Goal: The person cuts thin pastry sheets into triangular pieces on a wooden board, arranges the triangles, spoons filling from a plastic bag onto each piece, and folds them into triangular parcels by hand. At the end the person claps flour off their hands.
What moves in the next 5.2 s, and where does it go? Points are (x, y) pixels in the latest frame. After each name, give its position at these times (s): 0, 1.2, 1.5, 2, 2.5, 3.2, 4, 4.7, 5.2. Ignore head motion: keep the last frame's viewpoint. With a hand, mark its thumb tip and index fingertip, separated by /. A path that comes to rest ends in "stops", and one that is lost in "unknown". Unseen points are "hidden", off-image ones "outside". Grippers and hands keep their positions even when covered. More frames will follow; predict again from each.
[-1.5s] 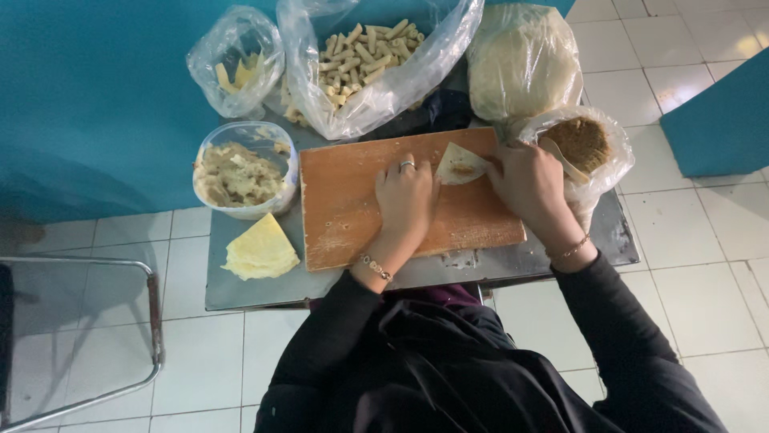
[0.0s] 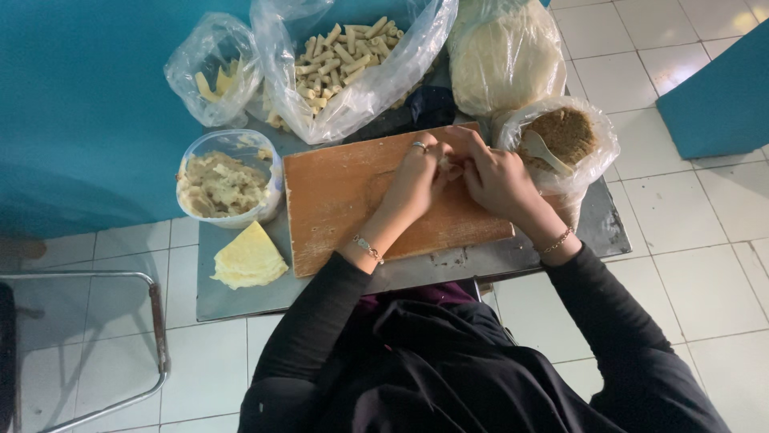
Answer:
filled pastry wrapper roll: (452, 166) (444, 153) (440, 149) (438, 146) (439, 147) (438, 146) (436, 146) (430, 145) (434, 138)
left hand: (446, 168)/(451, 155) (444, 170)/(445, 167) (446, 162)/(438, 165) (431, 161)/(433, 160) (442, 165)/(434, 155) (436, 159)/(433, 156) (426, 163)/(428, 153) (408, 155)/(409, 146) (252, 244)/(246, 234)
right hand: (468, 162)/(455, 125) (458, 165)/(449, 141) (459, 160)/(453, 150) (460, 157)/(450, 152) (453, 170)/(451, 161) (456, 162)/(449, 156) (452, 155)/(447, 151) (449, 149)/(435, 137) (440, 140)/(433, 133)

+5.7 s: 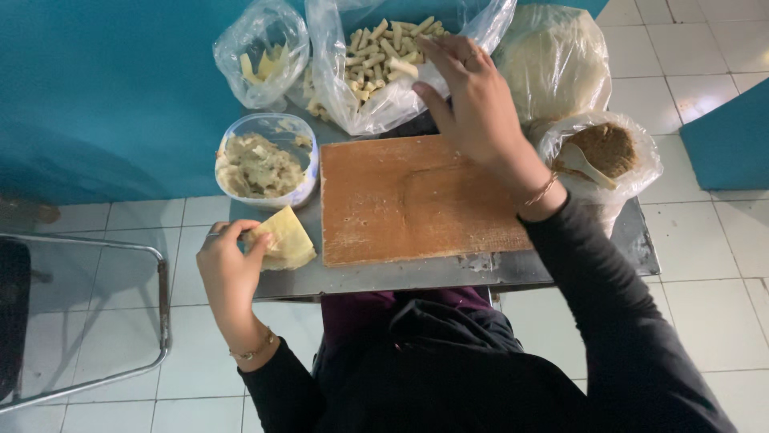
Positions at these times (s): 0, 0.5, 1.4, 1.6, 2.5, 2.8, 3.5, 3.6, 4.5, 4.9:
stack of yellow pastry triangles: (281, 239) (286, 235) (417, 231) (419, 232) (418, 236) (410, 236) (404, 235) stops
thin pastry triangle: hidden hidden hidden hidden hidden hidden (450, 221) (498, 210) stops
left hand: (268, 237)/(254, 228) (278, 233)/(267, 229) (424, 260)/(408, 237) (423, 259)/(407, 235) (419, 253)/(410, 239) (413, 251)/(401, 239) (379, 248)/(366, 249) (375, 247)/(361, 247) (380, 246)/(363, 244) (383, 245)/(369, 243)
right hand: (416, 90)/(419, 54) (361, 245)/(344, 228) (424, 253)/(427, 243) (428, 253)/(430, 244) (436, 250)/(433, 242) (425, 255)/(425, 238) (485, 217)/(473, 215) (530, 202)/(519, 201) (490, 237)/(490, 225) (480, 237)/(487, 226)

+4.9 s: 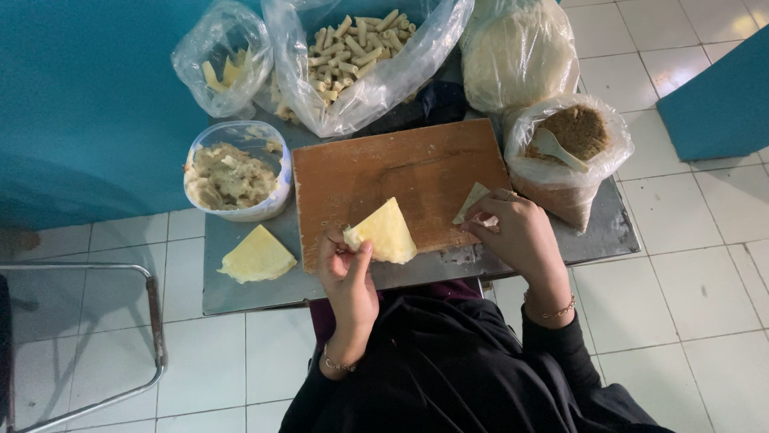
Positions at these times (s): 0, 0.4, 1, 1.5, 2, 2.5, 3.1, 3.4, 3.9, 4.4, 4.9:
stack of yellow pastry triangles: (384, 235) (408, 233) (400, 231) (382, 227) (349, 228) (370, 228) (400, 229) (400, 228) (404, 231) (390, 245) (302, 237)
thin pastry triangle: hidden hidden hidden (443, 199) (420, 205) (416, 210) stops
thin pastry triangle: hidden hidden hidden hidden hidden hidden hidden hidden hidden (432, 227) (439, 210)
left hand: (367, 244)/(353, 244) (392, 246)/(391, 248) (398, 250)/(398, 250) (345, 240)/(347, 245) (317, 238)/(317, 244) (353, 235)/(354, 247) (412, 253)/(399, 235) (416, 254)/(402, 238) (412, 252)/(397, 245) (373, 244)/(359, 246) (279, 244)/(261, 238)
right hand: (463, 229)/(469, 216) (406, 259)/(417, 233) (419, 243)/(417, 231) (480, 196)/(468, 193) (417, 228)/(417, 225) (412, 242)/(415, 224) (420, 246)/(415, 236) (418, 251)/(416, 237) (426, 245)/(424, 236) (459, 216)/(451, 214) (455, 192)/(451, 184)

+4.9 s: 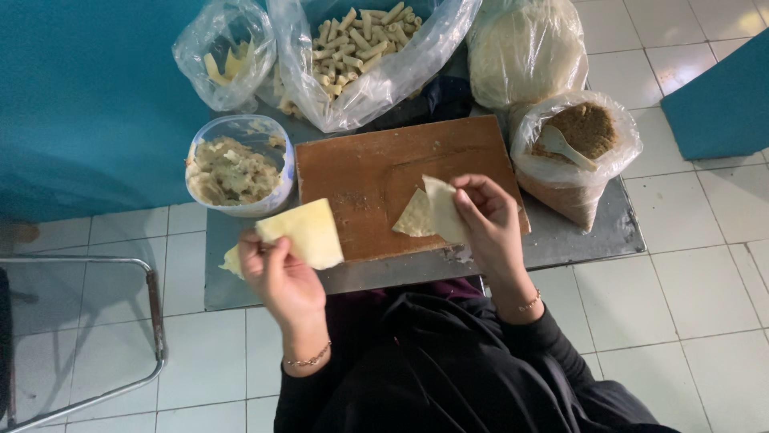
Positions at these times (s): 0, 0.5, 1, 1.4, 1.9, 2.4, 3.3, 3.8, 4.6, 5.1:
stack of yellow pastry triangles: (304, 233) (290, 223) (368, 224) (397, 226) (404, 229) (391, 239) (350, 228) (368, 227) (400, 225) (391, 231)
thin pastry triangle: (445, 208) (354, 213) (353, 220) stops
thin pastry triangle: hidden hidden hidden hidden hidden (426, 220) (454, 151) (456, 158) stops
left hand: (281, 241)/(263, 234) (271, 236)/(258, 239) (355, 241)/(351, 238) (394, 248)/(395, 250) (411, 256)/(399, 251) (370, 247)/(361, 251) (329, 241)/(318, 244) (350, 237)/(343, 238) (406, 254)/(396, 238) (379, 242)/(370, 243)
right hand: (459, 189)/(455, 181) (357, 237)/(357, 233) (381, 256)/(390, 228) (401, 253)/(412, 232) (417, 246)/(417, 239) (456, 207)/(443, 207) (442, 169)/(447, 167) (481, 161)/(471, 151) (419, 244)/(413, 234) (441, 219)/(426, 222)

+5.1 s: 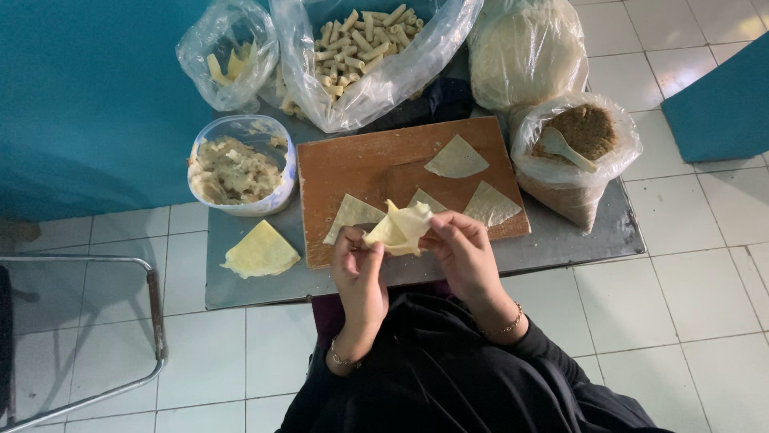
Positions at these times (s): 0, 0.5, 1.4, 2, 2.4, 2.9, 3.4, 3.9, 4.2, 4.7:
stack of yellow pastry triangles: (392, 231) (338, 225) (294, 227) (263, 245) stops
thin pastry triangle: (413, 223) (477, 167) (383, 163) stops
left hand: (380, 242)/(370, 243) (318, 241)/(308, 232) (279, 230)/(270, 218) (245, 247)/(230, 252) (219, 239)/(195, 230) (253, 228)/(253, 217) (245, 244)/(228, 224) (434, 150)/(413, 85) (531, 179)/(530, 120) (456, 212)/(437, 132)
right hand: (441, 220)/(426, 223) (513, 157)/(497, 152) (391, 196)/(383, 184) (442, 210)/(435, 200) (453, 208)/(448, 203) (468, 211)/(476, 215) (484, 206)/(540, 139) (449, 204)/(434, 132) (487, 137)/(473, 80) (470, 116)/(453, 82)

